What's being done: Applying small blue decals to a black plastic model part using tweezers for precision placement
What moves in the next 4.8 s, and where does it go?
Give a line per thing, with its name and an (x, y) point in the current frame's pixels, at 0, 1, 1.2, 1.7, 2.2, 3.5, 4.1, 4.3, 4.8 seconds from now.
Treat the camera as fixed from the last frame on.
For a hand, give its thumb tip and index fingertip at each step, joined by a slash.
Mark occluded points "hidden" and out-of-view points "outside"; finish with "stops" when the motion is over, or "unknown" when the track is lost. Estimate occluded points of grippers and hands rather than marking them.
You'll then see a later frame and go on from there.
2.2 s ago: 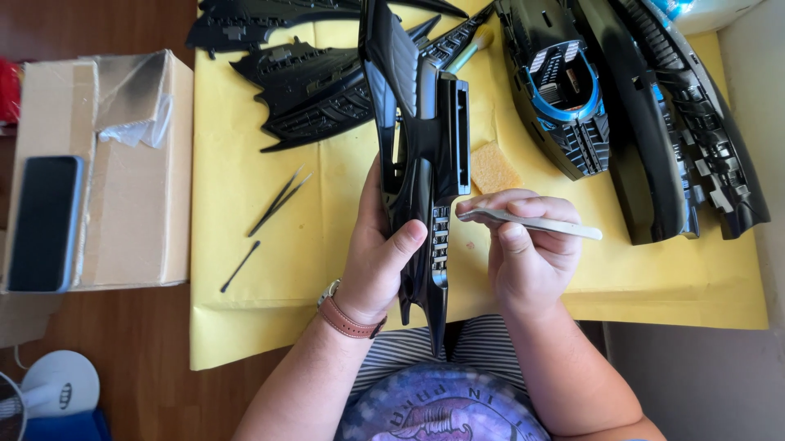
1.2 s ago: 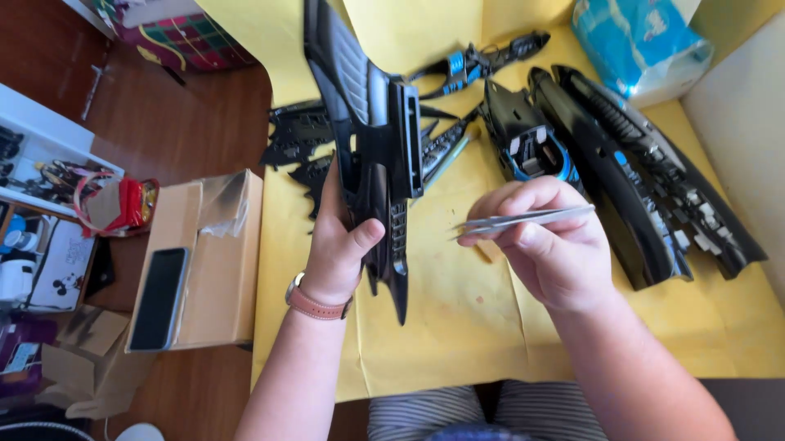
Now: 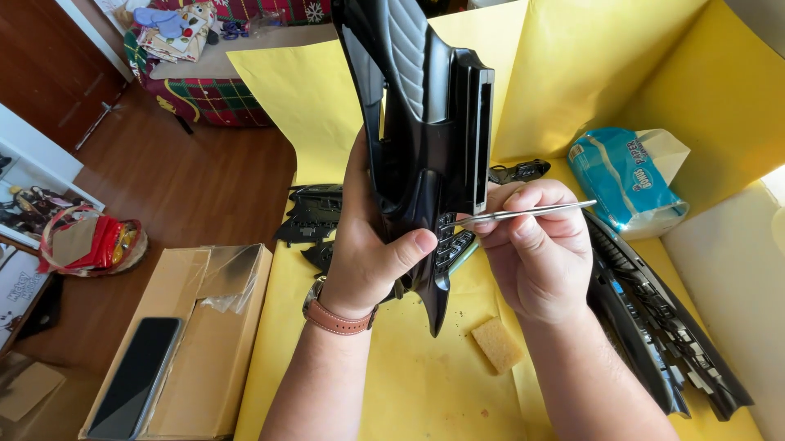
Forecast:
black model part with silver ribbed fin: (423, 147) (428, 147) (428, 148) (428, 147) (430, 149) (439, 153) (439, 153) (435, 150) (390, 142)
silver curved tweezers: (525, 213) (522, 211) (521, 211) (521, 210) (522, 208) (519, 202) (517, 201) (517, 201) (570, 239)
left hand: (428, 231)/(376, 123) (431, 233)/(375, 121) (431, 233)/(375, 121) (430, 232)/(379, 119) (431, 232)/(382, 120) (438, 235)/(390, 121) (435, 238)/(392, 123) (435, 232)/(386, 122) (416, 232)/(354, 144)
right hand: (521, 222)/(514, 210) (515, 219)/(511, 206) (515, 220)/(510, 208) (514, 217)/(510, 208) (512, 216)/(508, 205) (511, 213)/(509, 198) (513, 211)/(508, 200) (513, 210)/(507, 200) (557, 246)/(570, 230)

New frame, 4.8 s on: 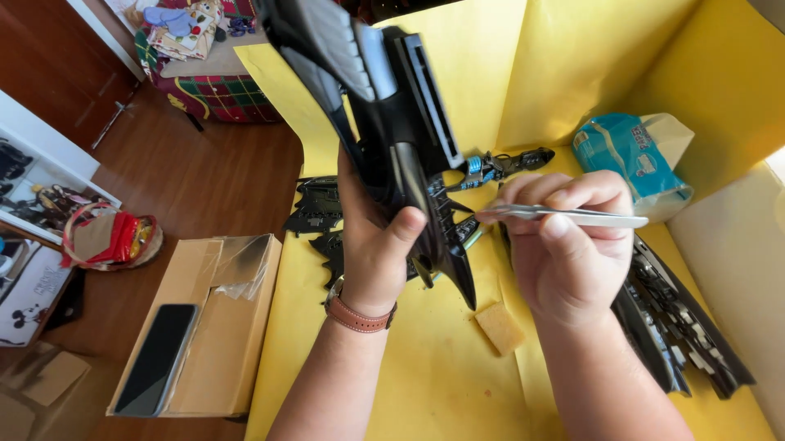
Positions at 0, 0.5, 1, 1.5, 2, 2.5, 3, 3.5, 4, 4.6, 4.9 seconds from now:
black model part with silver ribbed fin: (390, 129) (336, 322) (348, 395) (351, 409) stops
silver curved tweezers: (562, 216) (540, 424) (475, 431) (466, 437) (464, 437) (453, 435) (465, 437) (468, 436) (473, 434) stops
left hand: (415, 213)/(356, 131) (407, 381)/(377, 322) (429, 402)/(392, 361) (436, 409)/(396, 366) (433, 413)/(395, 366) (396, 377)/(393, 368) (433, 412)/(395, 367) stops
right hand: (548, 223)/(562, 208) (509, 410)/(505, 396) (464, 429)/(455, 417) (451, 434)/(440, 421) (452, 440)/(440, 423) (440, 431)/(430, 416) (451, 436)/(439, 424) (446, 426)/(440, 419) (455, 425)/(446, 420) (459, 427)/(452, 422) (459, 422)/(448, 417)

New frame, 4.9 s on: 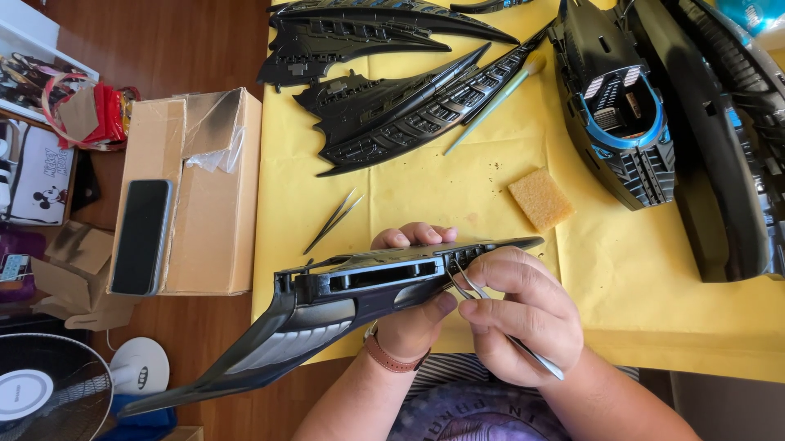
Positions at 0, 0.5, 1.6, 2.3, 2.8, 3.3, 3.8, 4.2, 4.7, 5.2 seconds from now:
black model part with silver ribbed fin: (347, 299) (348, 300) (371, 270) (414, 249) (431, 224) (443, 208) (420, 189) (358, 174) (342, 216) (340, 218)
silver curved tweezers: (504, 325) (506, 326) (544, 258) (540, 260) (560, 245) (544, 253) (535, 224) (556, 217) (540, 271) (512, 300)
left hand: (450, 298)/(404, 248) (449, 299)/(405, 249) (464, 279)/(471, 224) (485, 284)/(460, 235) (468, 280)/(451, 208) (472, 269)/(452, 194) (465, 265)/(433, 179) (438, 252)/(421, 196) (452, 273)/(435, 206) (450, 272)/(430, 206)
right hand: (484, 314)/(470, 307) (481, 313)/(469, 306) (492, 253)/(498, 247) (507, 245)/(510, 259) (515, 230)/(508, 238) (505, 230)/(498, 237) (504, 201)/(492, 218) (553, 208)/(533, 174) (519, 281)/(516, 248) (482, 293)/(482, 270)

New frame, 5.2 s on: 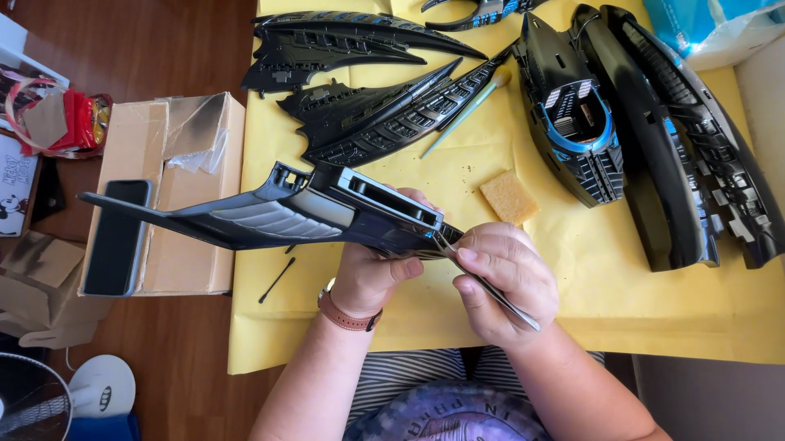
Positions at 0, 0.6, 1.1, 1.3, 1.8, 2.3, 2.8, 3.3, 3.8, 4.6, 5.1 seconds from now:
silver curved tweezers: (486, 283) (464, 290) (454, 289) (464, 286) (471, 287) (468, 287) (466, 286) (470, 286) (473, 284) (472, 282) (482, 276)
left hand: (430, 264)/(410, 203) (429, 265)/(415, 208) (424, 254)/(415, 208) (426, 253)/(419, 208) (432, 262)/(414, 205) (429, 261)/(412, 202) (427, 257)/(416, 208) (432, 257)/(424, 224) (433, 258)/(425, 223) (433, 258)/(423, 224) (430, 259)/(422, 214)
right hand: (459, 278)/(458, 256) (439, 276)/(436, 264) (437, 268)/(428, 265) (441, 271)/(436, 261) (447, 281)/(442, 263) (444, 277)/(436, 265) (441, 272)/(432, 265) (444, 276)/(436, 263) (448, 276)/(440, 260) (448, 274)/(438, 257) (458, 271)/(447, 253)

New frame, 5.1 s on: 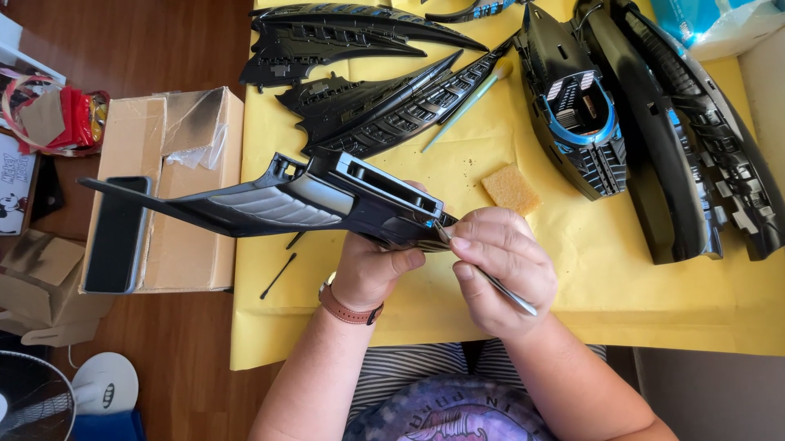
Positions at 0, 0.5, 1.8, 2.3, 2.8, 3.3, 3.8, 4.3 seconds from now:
silver curved tweezers: (485, 269) (500, 259) stops
left hand: (431, 253)/(423, 208) (431, 257)/(417, 200) (429, 256)/(409, 197) (430, 256)/(414, 200) stops
right hand: (460, 265)/(449, 247) (467, 256)/(472, 243) stops

